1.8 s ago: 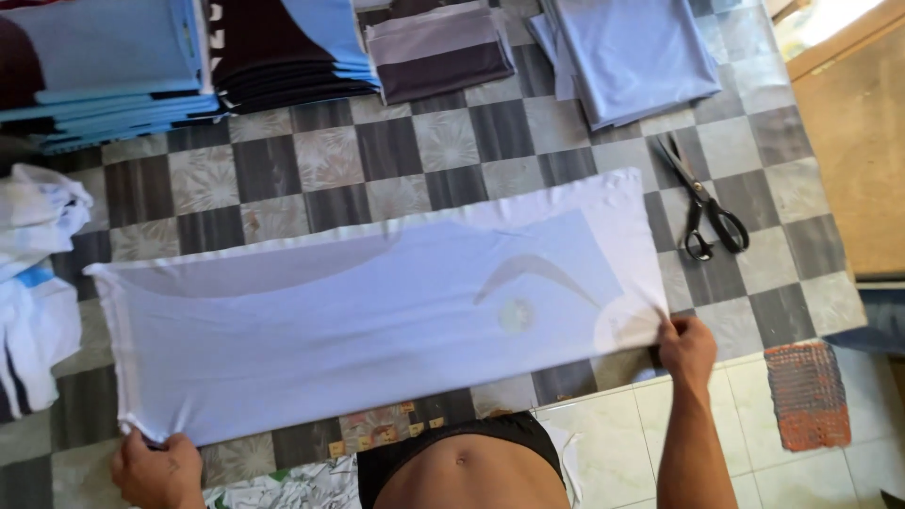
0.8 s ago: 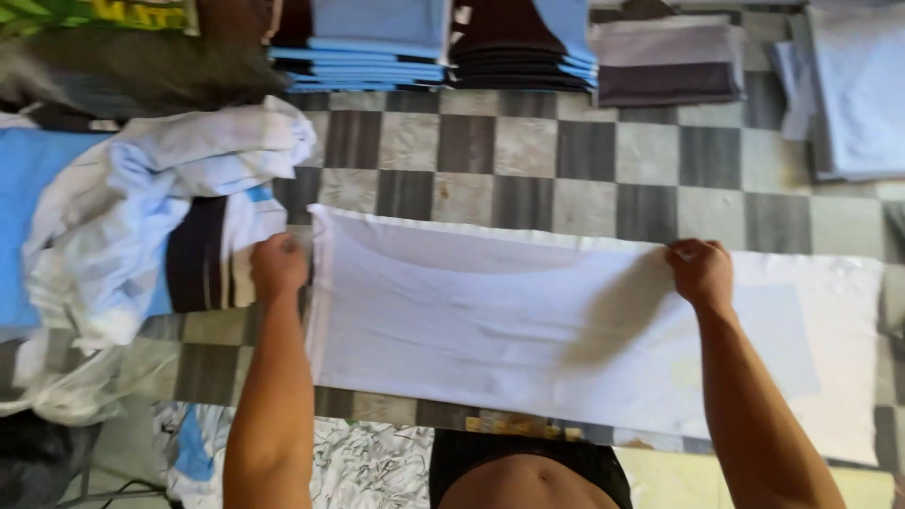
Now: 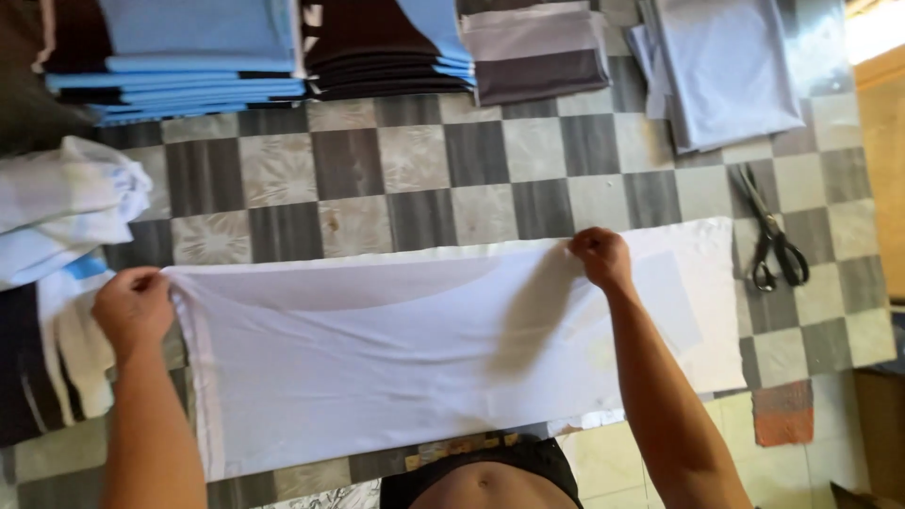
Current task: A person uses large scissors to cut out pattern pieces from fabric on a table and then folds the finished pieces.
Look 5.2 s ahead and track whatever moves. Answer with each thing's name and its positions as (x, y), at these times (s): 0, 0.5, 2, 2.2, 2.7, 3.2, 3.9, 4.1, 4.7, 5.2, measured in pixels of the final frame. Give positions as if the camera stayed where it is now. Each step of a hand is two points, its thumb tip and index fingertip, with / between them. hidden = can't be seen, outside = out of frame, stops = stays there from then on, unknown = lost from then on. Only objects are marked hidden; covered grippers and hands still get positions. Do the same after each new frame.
white printed fabric panel: (460, 351) (452, 346) (456, 346) (456, 345) (455, 347) (462, 347) (475, 342) (472, 343) (456, 347) (456, 345)
left hand: (160, 275)/(159, 268) (147, 287)/(150, 278) (145, 287)/(144, 278) (134, 290)/(127, 281) (137, 292)/(136, 278) (122, 328)/(110, 328) (146, 292)/(139, 286) (151, 283)/(143, 275) (149, 282)/(143, 279) (150, 286)/(144, 282)
right hand: (572, 247)/(572, 243) (572, 241)/(569, 240) (567, 243)/(564, 242) (569, 244)/(566, 244) (565, 245)/(563, 242) (567, 244)/(564, 234) (563, 246)/(562, 233) (556, 245)/(554, 236) (573, 239)/(570, 237) (580, 239)/(574, 239)

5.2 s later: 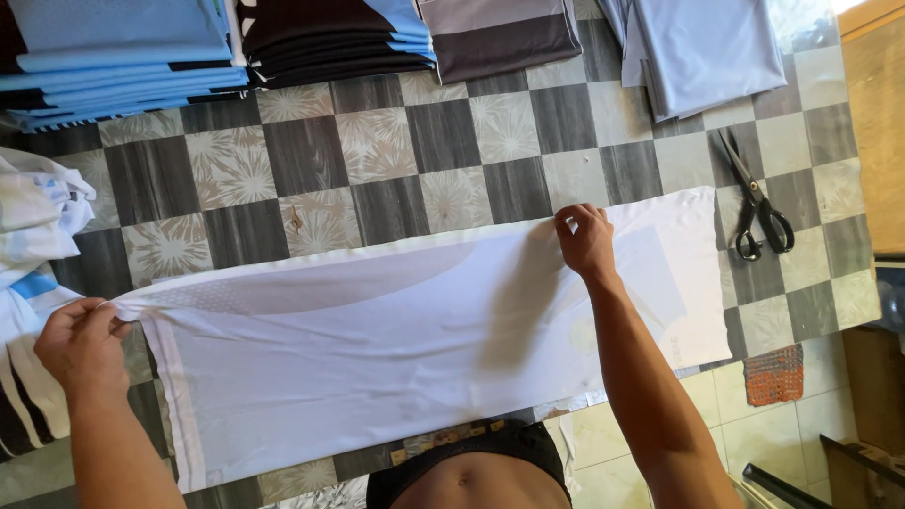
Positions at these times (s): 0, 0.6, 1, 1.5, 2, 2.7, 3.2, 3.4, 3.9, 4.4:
white printed fabric panel: (438, 339) (443, 338) (441, 341) (444, 341) (446, 344) (440, 338) (442, 337) (443, 336) (446, 329) (452, 320)
left hand: (111, 302)/(104, 299) (85, 335)/(78, 329) (50, 357)/(49, 349) (67, 382)/(70, 370) (67, 375)/(69, 365) (113, 293)/(103, 289) (121, 293)/(114, 287) (121, 291)/(116, 284) (127, 281)/(121, 280) (221, 294)/(182, 275)
right hand: (560, 220)/(555, 221) (537, 228)/(535, 211) (526, 228)/(523, 222) (522, 234)/(516, 215) (518, 235)/(515, 232) (535, 225)/(534, 220) (541, 222)/(538, 221) (543, 220)/(539, 219) (550, 218)/(544, 215) (544, 213)/(547, 208)

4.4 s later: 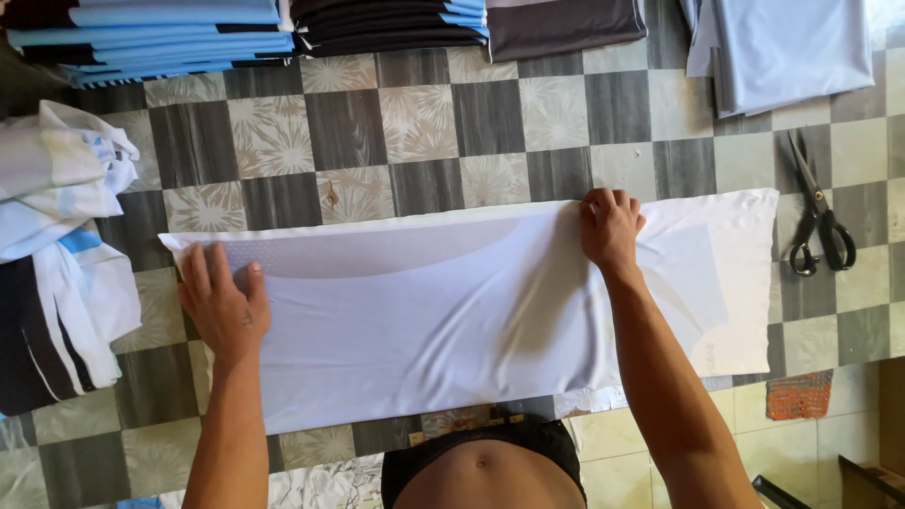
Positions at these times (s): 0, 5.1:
white printed fabric panel: (481, 311) (504, 331)
large black-handled scissors: (817, 206) (697, 380)
left hand: (255, 265)/(219, 243) (263, 413)/(241, 410)
right hand: (585, 208)/(589, 203) (668, 391)/(631, 385)

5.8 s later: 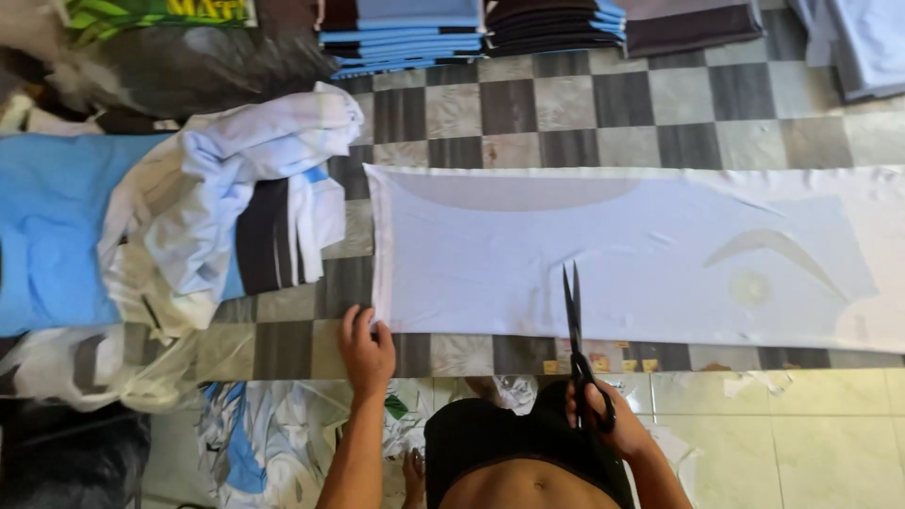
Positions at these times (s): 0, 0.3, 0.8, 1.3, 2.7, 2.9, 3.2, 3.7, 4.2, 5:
white printed fabric panel: (643, 254) (643, 254) (643, 254) (643, 254) (595, 254) stops
large black-handled scissors: (578, 353) (594, 346) (744, 300) (749, 269) (722, 131) (726, 133) (726, 127) (728, 125) (723, 124) outside
left hand: (378, 320)/(372, 310) (376, 328)/(371, 309) (370, 323)/(366, 305) (367, 310)/(353, 306) (356, 181)/(355, 172) (353, 181)/(352, 175) (351, 181)/(351, 174) (343, 184)/(345, 177) (346, 187)/(345, 184) (420, 274)/(390, 267)
right hand: (590, 387)/(567, 400) (602, 374)/(582, 392) (743, 321)/(719, 337) (735, 286)/(742, 307) (725, 177)/(737, 176) (725, 173)/(737, 174) (728, 168)/(737, 171) (724, 165)/(737, 169) (714, 160)/(730, 162) (888, 292)/(893, 298)

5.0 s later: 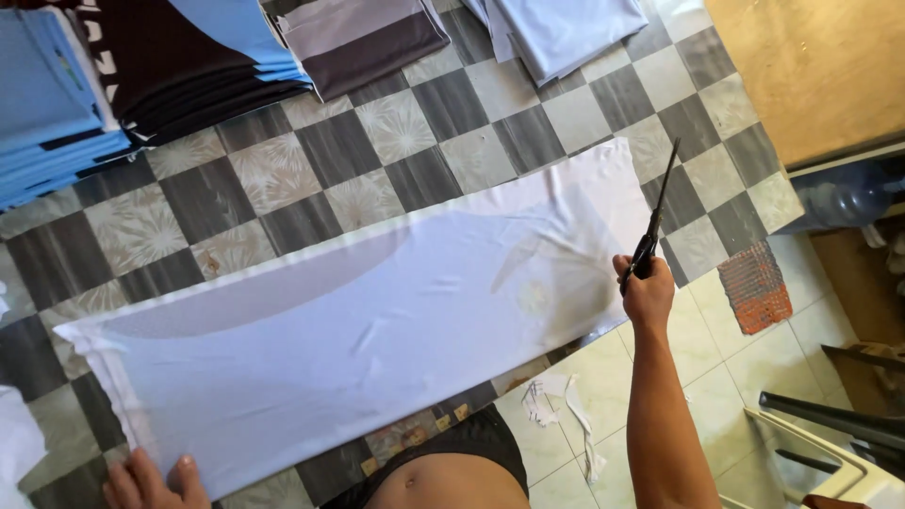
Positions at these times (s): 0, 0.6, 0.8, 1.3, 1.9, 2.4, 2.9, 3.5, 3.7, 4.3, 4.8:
large black-handled scissors: (652, 229) (437, 430) outside outside outside outside outside outside outside outside (144, 490)
left hand: (180, 452)/(139, 459) outside/(171, 486) outside/(156, 494) outside/(136, 499) outside/(142, 492) outside/(141, 491) outside/(142, 490) outside/(143, 489) outside/(144, 488) outside/(141, 491) outside/(139, 493)
right hand: (619, 262)/(625, 263) (441, 508)/(433, 483) outside outside outside outside outside outside outside outside outside

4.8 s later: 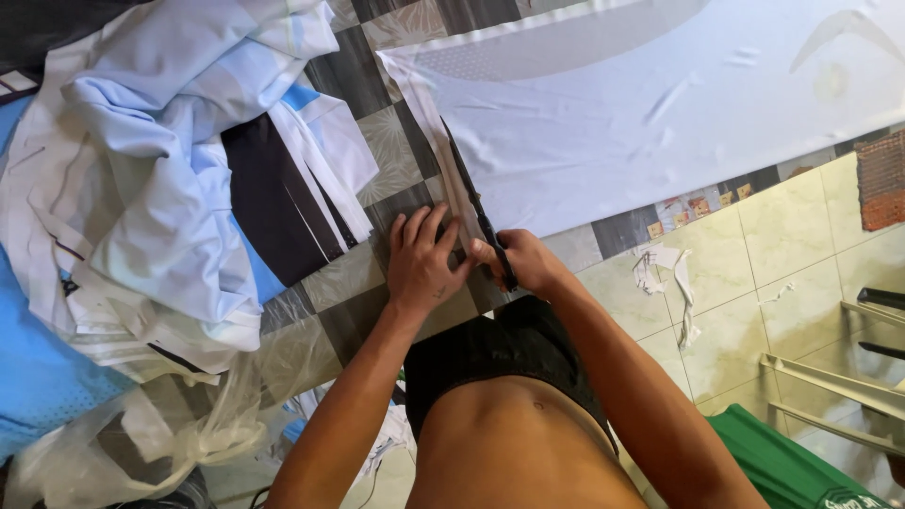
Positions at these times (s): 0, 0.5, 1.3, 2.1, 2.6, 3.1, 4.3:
large black-handled scissors: (478, 209) (464, 178) (448, 138) (432, 105) (487, 80) (547, 233) (504, 263)
narrow white fabric strip: hidden hidden (432, 143) (429, 147) (422, 273) hidden hidden
left hand: (477, 251)/(459, 219) (476, 256)/(459, 217) (475, 253)/(458, 217) (477, 252)/(456, 219) (420, 355)/(410, 356) (501, 285)/(494, 242) (498, 292)/(497, 267)
right hand: (466, 244)/(493, 266) (451, 213)/(477, 241) (430, 171)/(458, 202) (419, 131)/(449, 163) (489, 83)/(483, 131) (560, 265)/(548, 283) (503, 293)/(516, 322)

